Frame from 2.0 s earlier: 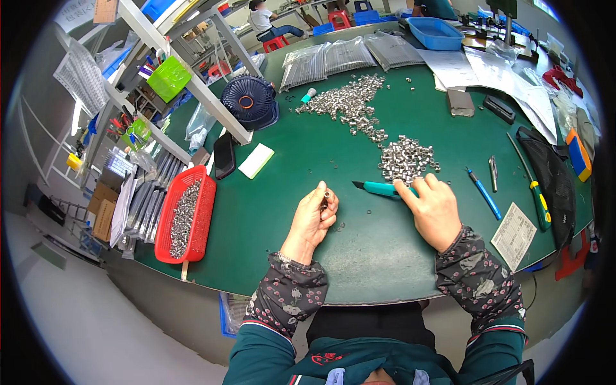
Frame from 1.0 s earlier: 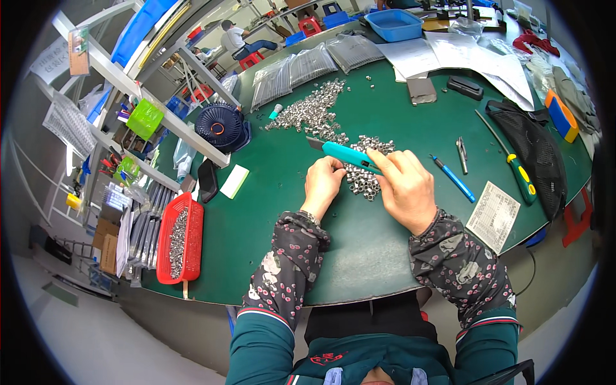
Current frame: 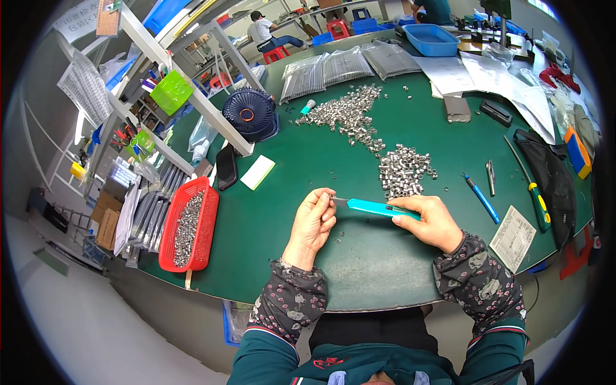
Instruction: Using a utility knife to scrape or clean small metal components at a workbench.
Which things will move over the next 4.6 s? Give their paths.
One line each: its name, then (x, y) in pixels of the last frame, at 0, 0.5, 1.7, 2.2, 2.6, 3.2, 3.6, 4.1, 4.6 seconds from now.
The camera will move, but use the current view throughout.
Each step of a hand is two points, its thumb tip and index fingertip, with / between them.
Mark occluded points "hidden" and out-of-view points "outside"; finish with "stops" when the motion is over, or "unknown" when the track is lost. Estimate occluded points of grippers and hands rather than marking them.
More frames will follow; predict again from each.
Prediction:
teal utility knife: (378, 209) (378, 208) (378, 210) (376, 207) (377, 209) (377, 208) (376, 204) (381, 198) (395, 164)
small metal component: (332, 198) (332, 202) (336, 213) (330, 202) (329, 197) (332, 200) (332, 199) (326, 198) hidden
left hand: (323, 193)/(329, 192) (325, 193)/(332, 197) (333, 201)/(332, 215) (321, 193)/(328, 201) (324, 196)/(326, 191) (327, 198)/(331, 196) (325, 196)/(333, 197) (317, 189)/(329, 199) (339, 190)/(342, 195)
right hand: (394, 221)/(391, 206) (397, 220)/(395, 201) (405, 217)/(398, 199) (405, 217)/(398, 197) (396, 221)/(395, 204) (398, 220)/(397, 200) (401, 217)/(398, 195) (409, 209)/(394, 190) (423, 189)/(418, 165)

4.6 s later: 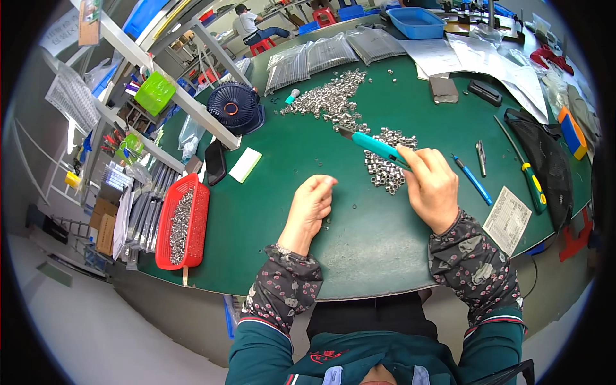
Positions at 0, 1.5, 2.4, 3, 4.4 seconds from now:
teal utility knife: (377, 147) (371, 173) (363, 197) stops
small metal component: hidden (299, 203) (316, 189) (316, 194) (315, 186)
left hand: (324, 177)/(328, 182) (299, 185)/(302, 180) (308, 183)/(315, 184) (308, 183)/(316, 192) (308, 185)/(311, 181)
right hand: (409, 172)/(401, 147) (391, 191)/(390, 168) (382, 209)/(377, 192) (384, 207)/(379, 188) (386, 206)/(383, 185)

